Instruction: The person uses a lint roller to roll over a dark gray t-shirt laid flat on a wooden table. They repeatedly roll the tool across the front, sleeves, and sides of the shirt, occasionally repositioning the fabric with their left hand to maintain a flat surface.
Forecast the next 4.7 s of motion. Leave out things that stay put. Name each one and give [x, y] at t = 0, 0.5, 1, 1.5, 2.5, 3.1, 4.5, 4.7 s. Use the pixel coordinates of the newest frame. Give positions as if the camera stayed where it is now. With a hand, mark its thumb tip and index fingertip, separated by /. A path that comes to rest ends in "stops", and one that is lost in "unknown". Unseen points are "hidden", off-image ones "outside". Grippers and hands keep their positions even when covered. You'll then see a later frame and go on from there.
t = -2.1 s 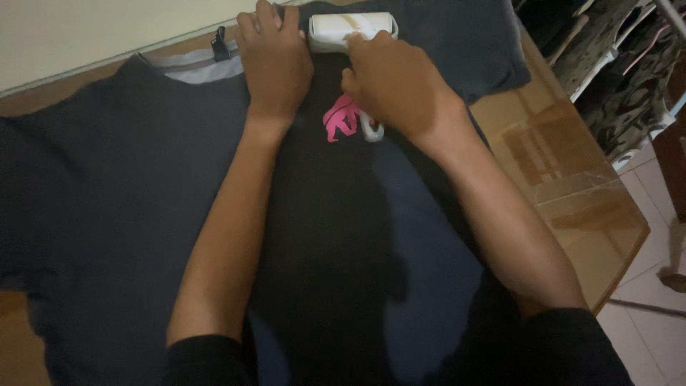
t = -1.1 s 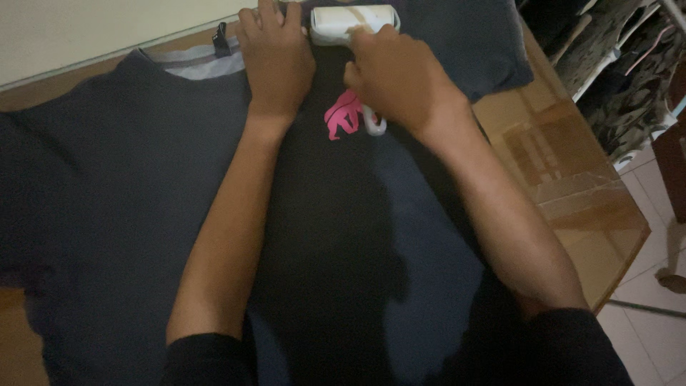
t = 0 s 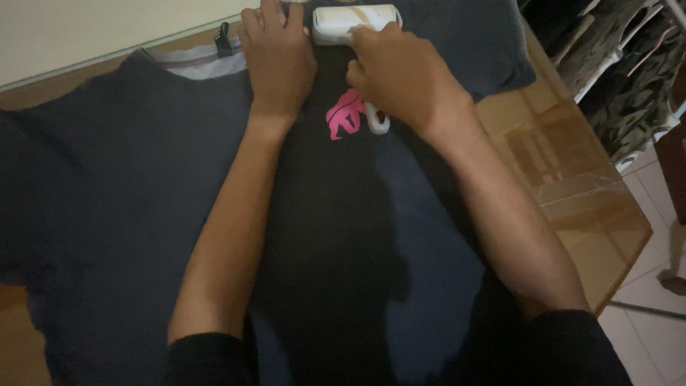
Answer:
white lint roller: [361, 43] [363, 48] [363, 45] [360, 47] [330, 78] [278, 108] [105, 188] [107, 177]
dark gray t-shirt with pink logo: [260, 241] [260, 241] [260, 241] [260, 241] [260, 241] [260, 241] [260, 241] [273, 282]
left hand: [302, 29]/[296, 0] [299, 28]/outside [305, 38]/[298, 19] [294, 86]/[292, 54] [199, 134]/[194, 97] [171, 118]/[166, 97] outside outside
right hand: [355, 63]/[368, 51] [356, 62]/[372, 52] [358, 69]/[367, 58] [347, 84]/[367, 53] [343, 100]/[340, 76] [286, 128]/[290, 104] [98, 199]/[121, 168] [98, 187]/[121, 150]

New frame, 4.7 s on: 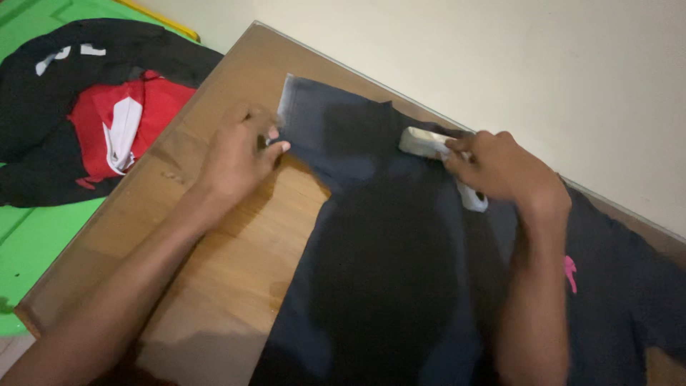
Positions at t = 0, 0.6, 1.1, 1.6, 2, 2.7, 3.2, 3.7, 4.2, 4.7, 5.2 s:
white lint roller: [442, 157] [431, 137] [438, 134] [428, 130] [415, 130] [400, 128] [397, 127] [395, 126] [400, 125] [320, 87] [286, 72]
dark gray t-shirt with pink logo: [456, 287] [447, 280] [452, 279] [452, 272] [452, 272] [452, 272] [452, 272] [455, 277] stops
left hand: [285, 147]/[271, 133] [277, 120]/[269, 117] [268, 135]/[270, 117] [321, 108]/[309, 88] [321, 109]/[308, 77] [316, 100]/[298, 73] [281, 158]/[268, 153] [268, 119]/[265, 127] [268, 142]/[272, 135] [276, 148]/[283, 139] [271, 149]/[278, 139]
right hand: [447, 159]/[454, 149] [436, 149]/[443, 131] [443, 145]/[447, 144] [425, 140]/[430, 134] [419, 140]/[418, 123] [391, 140]/[397, 135] [392, 142]/[398, 132] [390, 143]/[395, 126] [396, 140]/[399, 121] [345, 105]/[340, 113] [310, 85]/[307, 101]

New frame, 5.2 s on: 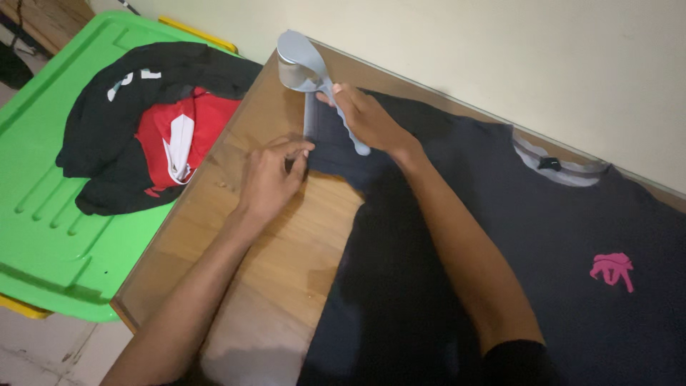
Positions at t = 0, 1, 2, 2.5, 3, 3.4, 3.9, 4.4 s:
white lint roller: [315, 76] [315, 65] [415, 117] [421, 121] [414, 105] [409, 99] [404, 146] [396, 144]
left hand: [302, 156]/[309, 145] [311, 160]/[311, 143] [357, 119]/[355, 108] [353, 116]/[350, 84] [355, 117]/[346, 82] [320, 156]/[314, 124] [319, 169]/[297, 164] [316, 167]/[298, 157]
right hand: [339, 88]/[337, 104] [342, 82]/[343, 88] [416, 137]/[427, 119] [419, 128]/[423, 116] [412, 116]/[416, 106] [405, 112]/[412, 101] [413, 154]/[408, 144] [405, 151]/[405, 145]

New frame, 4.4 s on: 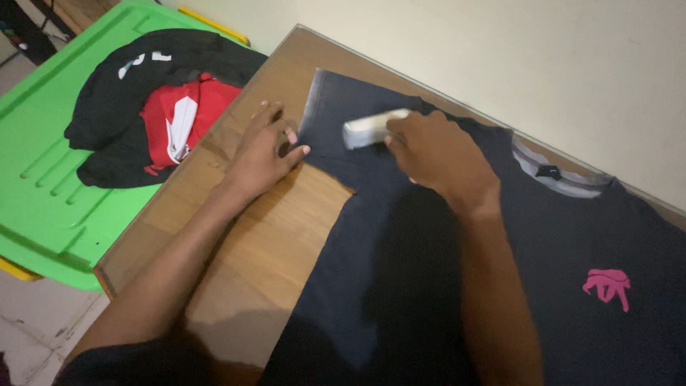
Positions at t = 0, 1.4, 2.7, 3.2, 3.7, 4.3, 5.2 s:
white lint roller: [384, 132] [348, 114] [373, 153] [385, 154] [387, 171] [374, 153] [363, 123]
left hand: [306, 152]/[290, 141] [295, 154]/[300, 128] [303, 153]/[293, 139] [328, 189]/[328, 182] [327, 185]/[327, 176] [332, 183]/[321, 176] [316, 171]/[318, 158]
right hand: [391, 139]/[393, 134] [345, 139]/[353, 109] [383, 162]/[378, 143] [399, 160]/[397, 147] [403, 174]/[403, 162] [382, 160]/[378, 148] [378, 151]/[379, 119]

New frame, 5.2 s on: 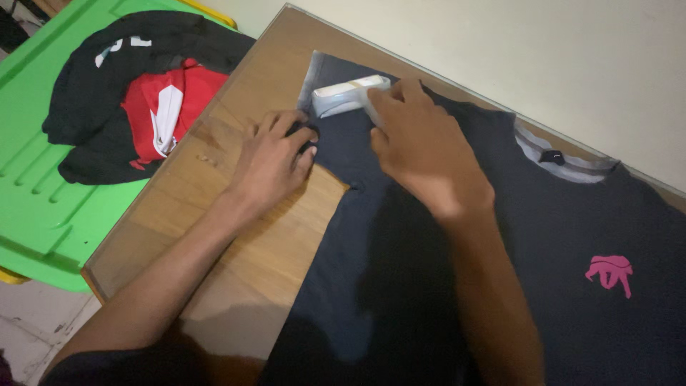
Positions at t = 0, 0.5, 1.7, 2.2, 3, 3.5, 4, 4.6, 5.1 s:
white lint roller: [359, 101] [356, 102] [339, 93] [341, 108] [385, 116] [364, 88] [353, 82] [344, 70] [345, 92]
left hand: [311, 154]/[313, 141] [312, 154]/[312, 137] [291, 136]/[275, 126] [288, 135]/[275, 134] [291, 139]/[295, 112] [304, 146]/[308, 123] [304, 150]/[305, 125] [303, 152]/[305, 125] [299, 142]/[297, 137]
right hand: [376, 131]/[376, 97] [367, 135]/[371, 100] [340, 142]/[346, 90] [350, 147]/[345, 104] [391, 138]/[394, 109] [368, 129]/[374, 88] [352, 136]/[360, 88] [341, 130]/[346, 73] [344, 134]/[348, 86]

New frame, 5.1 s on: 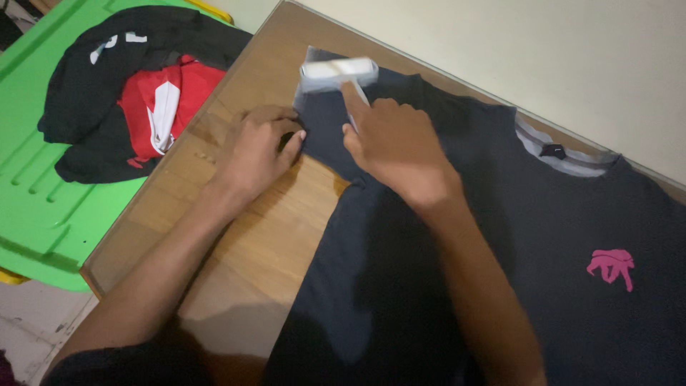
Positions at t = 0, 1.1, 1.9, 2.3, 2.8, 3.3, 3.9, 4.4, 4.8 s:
white lint roller: [344, 85] [346, 94] [351, 107] [349, 102] [346, 97] [347, 100] [348, 106] [351, 101] [350, 109]
left hand: [300, 137]/[297, 131] [292, 132]/[280, 131] [294, 133]/[279, 134] [294, 134]/[280, 136] [293, 130]/[278, 133] [296, 132]/[281, 131] [291, 130]/[292, 115] [293, 128]/[292, 122] [293, 129]/[295, 122]
right hand: [343, 127]/[347, 79] [344, 155]/[347, 102] [350, 172]/[353, 115] [350, 169]/[353, 113] [342, 168]/[347, 102] [355, 161]/[365, 102] [351, 162]/[363, 101] [354, 159]/[365, 101] [350, 169]/[363, 112]

